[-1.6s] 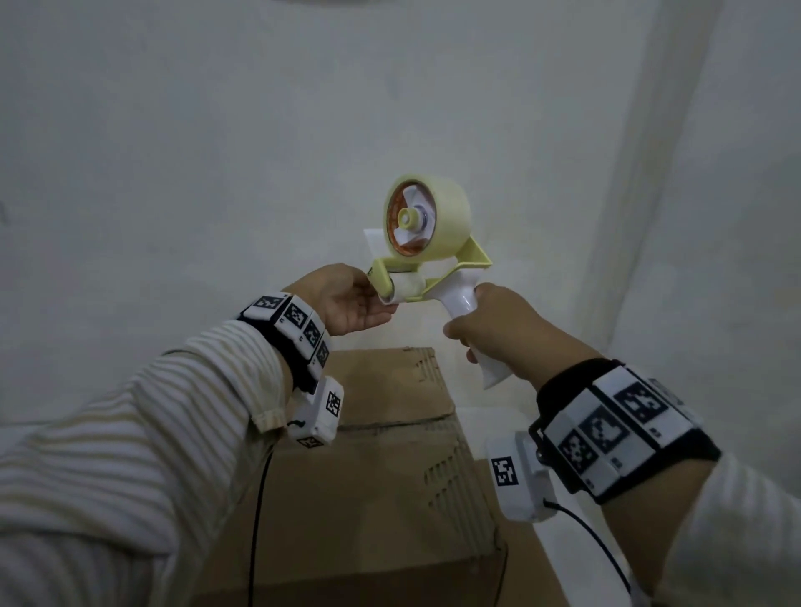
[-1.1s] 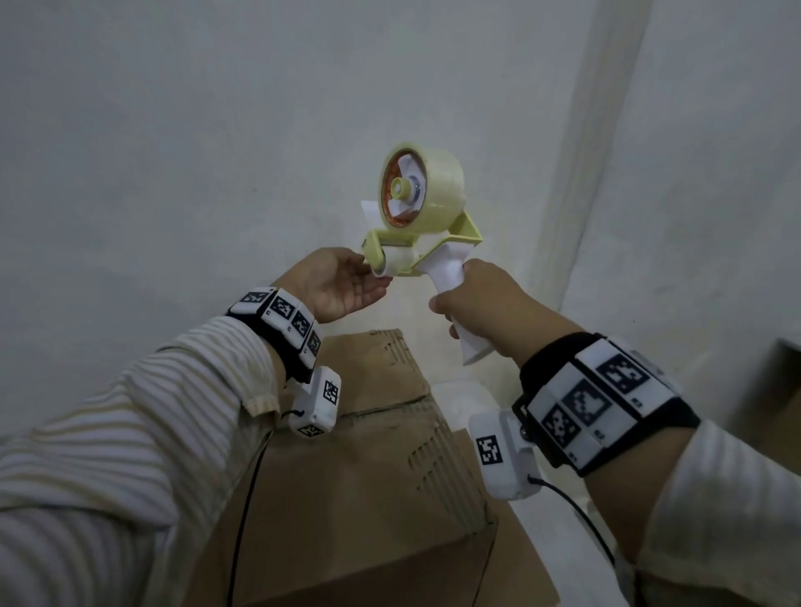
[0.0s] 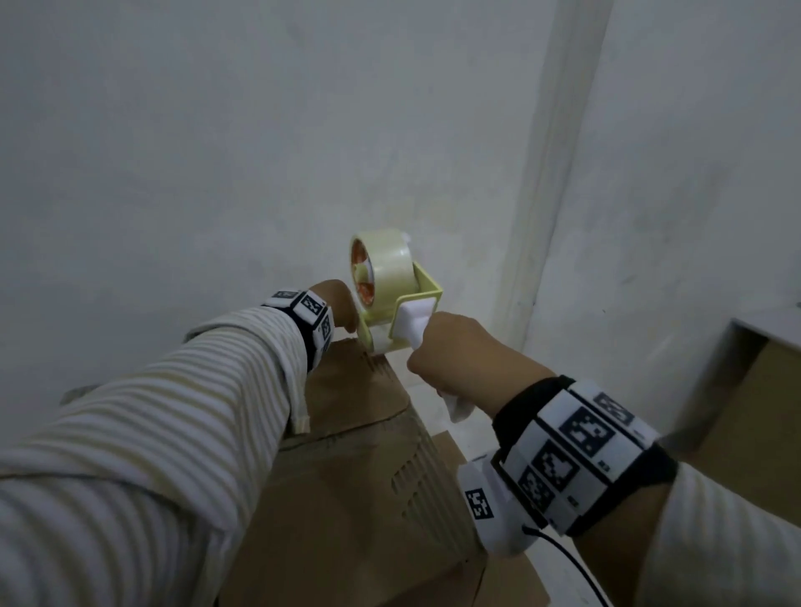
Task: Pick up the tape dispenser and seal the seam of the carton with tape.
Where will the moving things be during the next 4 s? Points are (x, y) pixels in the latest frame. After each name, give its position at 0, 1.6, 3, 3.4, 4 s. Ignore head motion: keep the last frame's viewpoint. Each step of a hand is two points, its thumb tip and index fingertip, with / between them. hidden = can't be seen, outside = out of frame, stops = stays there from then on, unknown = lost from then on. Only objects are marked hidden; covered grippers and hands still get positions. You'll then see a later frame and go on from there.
yellow tape dispenser with white handle: (397, 304) hidden hidden (494, 431) (576, 528)

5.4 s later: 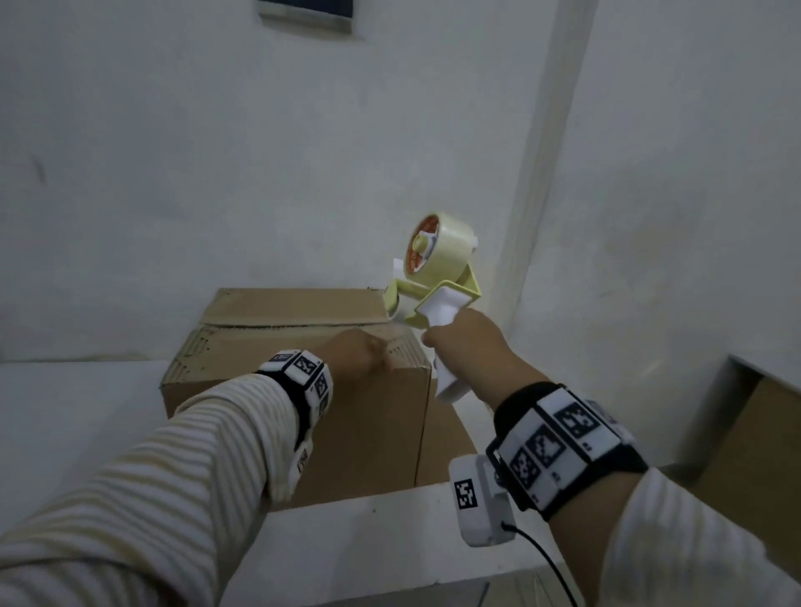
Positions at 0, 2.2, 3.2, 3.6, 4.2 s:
yellow tape dispenser with white handle: (437, 283) (172, 249) (156, 281) (132, 312) (82, 363)
left hand: (383, 355)/(390, 363) (216, 290)/(230, 294) (189, 300)/(203, 323) (193, 331)/(204, 337) (172, 340)/(188, 336)
right hand: (429, 335)/(435, 342) (185, 281)/(171, 277) (170, 342)/(153, 331) (135, 420)/(128, 376) (91, 452)/(63, 460)

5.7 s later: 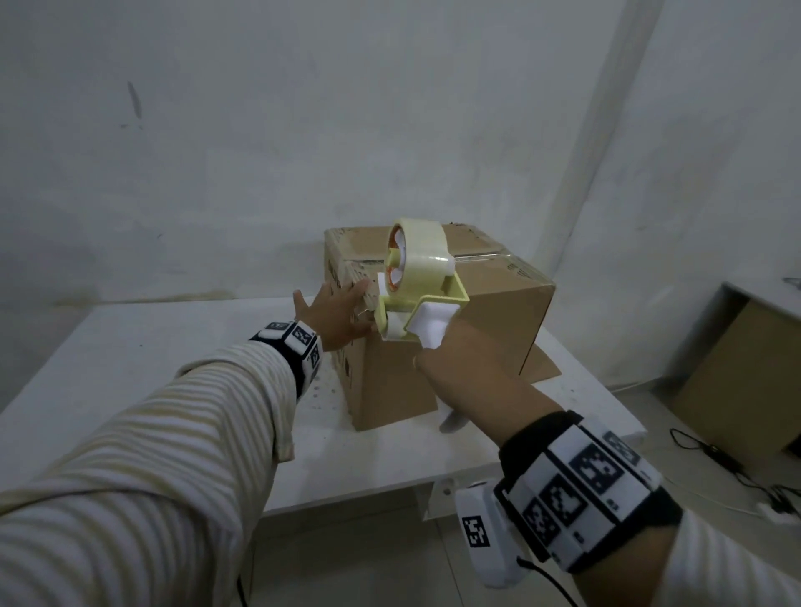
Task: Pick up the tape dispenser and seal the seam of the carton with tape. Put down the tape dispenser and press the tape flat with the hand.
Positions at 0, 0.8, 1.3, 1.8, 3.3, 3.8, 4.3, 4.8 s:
yellow tape dispenser with white handle: (421, 292) (204, 312) (188, 329) (194, 333) stops
left hand: (378, 324)/(365, 279) (196, 362)/(180, 347) (169, 351)/(152, 334) (177, 373)/(152, 356) (362, 269)/(343, 252) (359, 256)/(335, 234) (353, 248)/(334, 230) (371, 278)/(372, 265)
right hand: (423, 365)/(433, 350) (204, 342)/(224, 325) (192, 355)/(206, 334) (190, 364)/(208, 342) (356, 302)/(360, 279) (355, 300)/(370, 286) (356, 299)/(369, 288) (383, 309)/(374, 282)

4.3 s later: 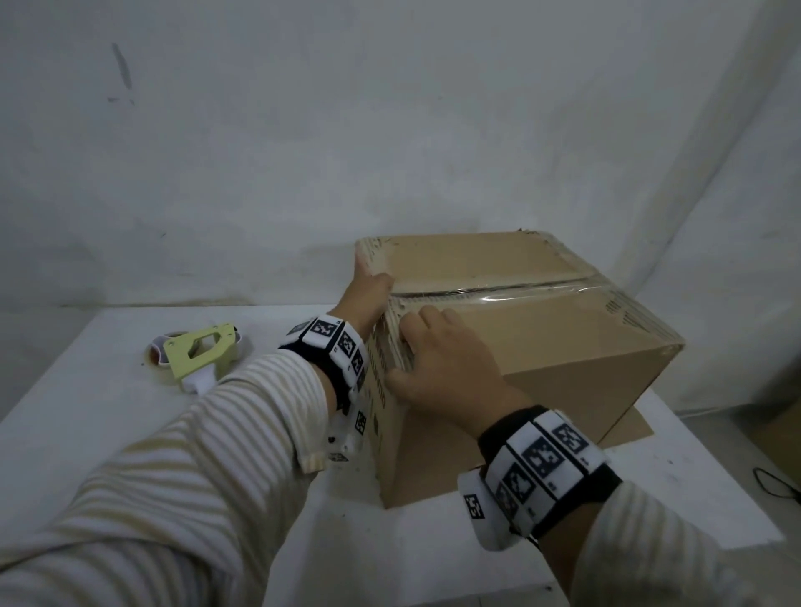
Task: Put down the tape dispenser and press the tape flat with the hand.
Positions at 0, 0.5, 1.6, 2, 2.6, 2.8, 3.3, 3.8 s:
left hand: (392, 275)/(366, 245) (416, 330)/(417, 305) (526, 317)/(488, 304) (642, 367)/(573, 309) (633, 366)/(580, 308) (622, 369)/(560, 305) (673, 342)/(647, 309) (653, 327)/(624, 299)
right hand: (393, 370)/(412, 349) (432, 388)/(420, 337) (578, 311)/(575, 297) (639, 280)/(631, 266) (604, 309)/(600, 297) (598, 328)/(592, 312) (665, 332)/(642, 303) (626, 288)/(599, 289)

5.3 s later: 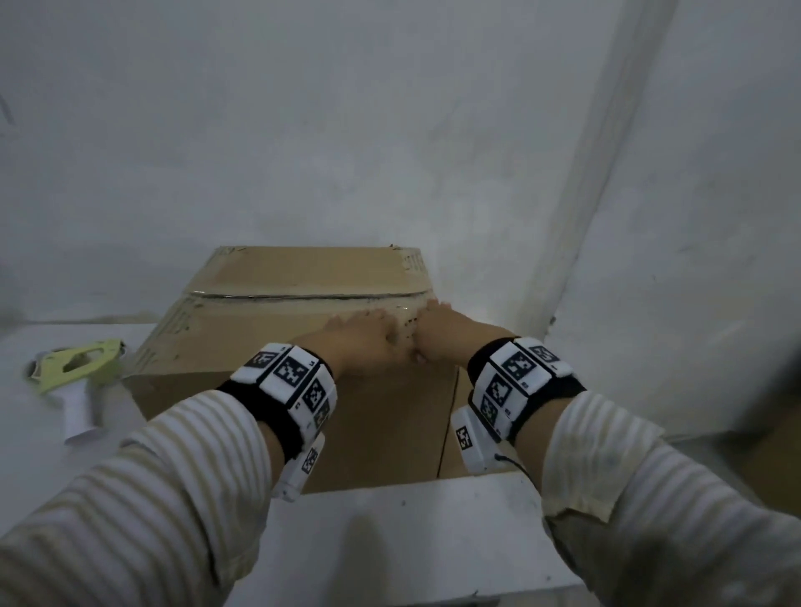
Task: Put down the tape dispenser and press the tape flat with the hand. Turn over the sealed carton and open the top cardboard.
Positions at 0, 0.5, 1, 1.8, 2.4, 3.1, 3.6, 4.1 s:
brown cardboard carton: (313, 363) (277, 383) (265, 379) (275, 345) (278, 334) (297, 355) (295, 373) (271, 386)
left hand: (417, 354)/(391, 339) (235, 325)/(228, 346) (157, 335)/(140, 332) (158, 283)/(141, 282) (155, 295)/(118, 265) (181, 312)/(174, 296) (172, 363)/(181, 335) (49, 409)/(73, 416)
right hand: (419, 340)/(424, 318) (398, 344)/(419, 338) (394, 341)/(438, 327) (395, 323)/(445, 288) (413, 316)/(432, 310) (371, 307)/(394, 318) (211, 332)/(234, 314) (175, 355)/(180, 321)

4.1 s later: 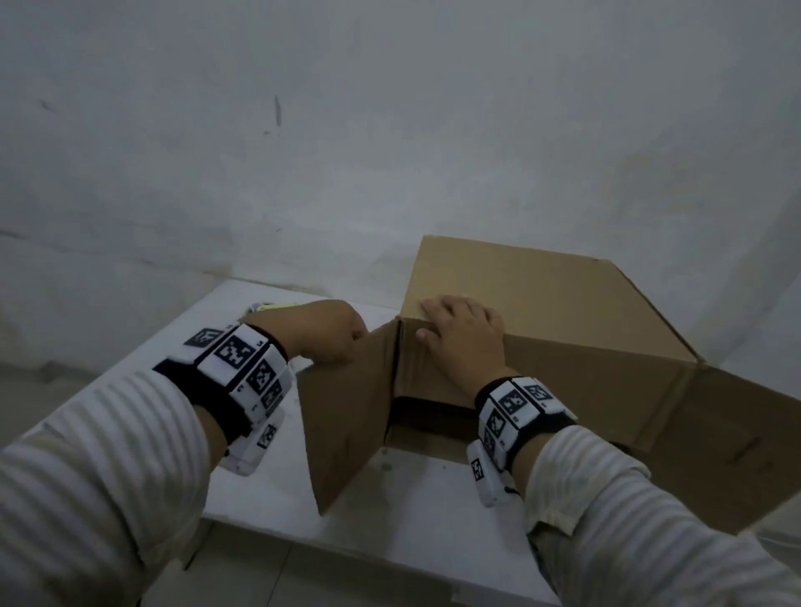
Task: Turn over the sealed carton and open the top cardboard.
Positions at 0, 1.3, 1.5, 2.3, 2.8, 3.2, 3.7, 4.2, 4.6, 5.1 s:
brown cardboard carton: (532, 369) (533, 360) (533, 359) (558, 375) (549, 352) (531, 353) (540, 351) (538, 350) (535, 357) (523, 352)
left hand: (347, 348)/(358, 357) (419, 307)/(414, 291) (420, 307)/(413, 292) (414, 335)/(416, 307) (432, 279)/(421, 318) (433, 299)/(441, 297) (448, 315)/(439, 301) (421, 340)/(434, 290) (417, 253)/(433, 220) (427, 273)/(410, 223)
right hand: (423, 327)/(423, 300) (498, 402)/(504, 410) (502, 415)/(517, 407) (595, 391)/(611, 398) (570, 310)/(605, 259) (551, 336)/(550, 314) (656, 383)/(708, 343) (686, 366)/(686, 335) (717, 303)/(734, 267) (655, 384)/(680, 308)

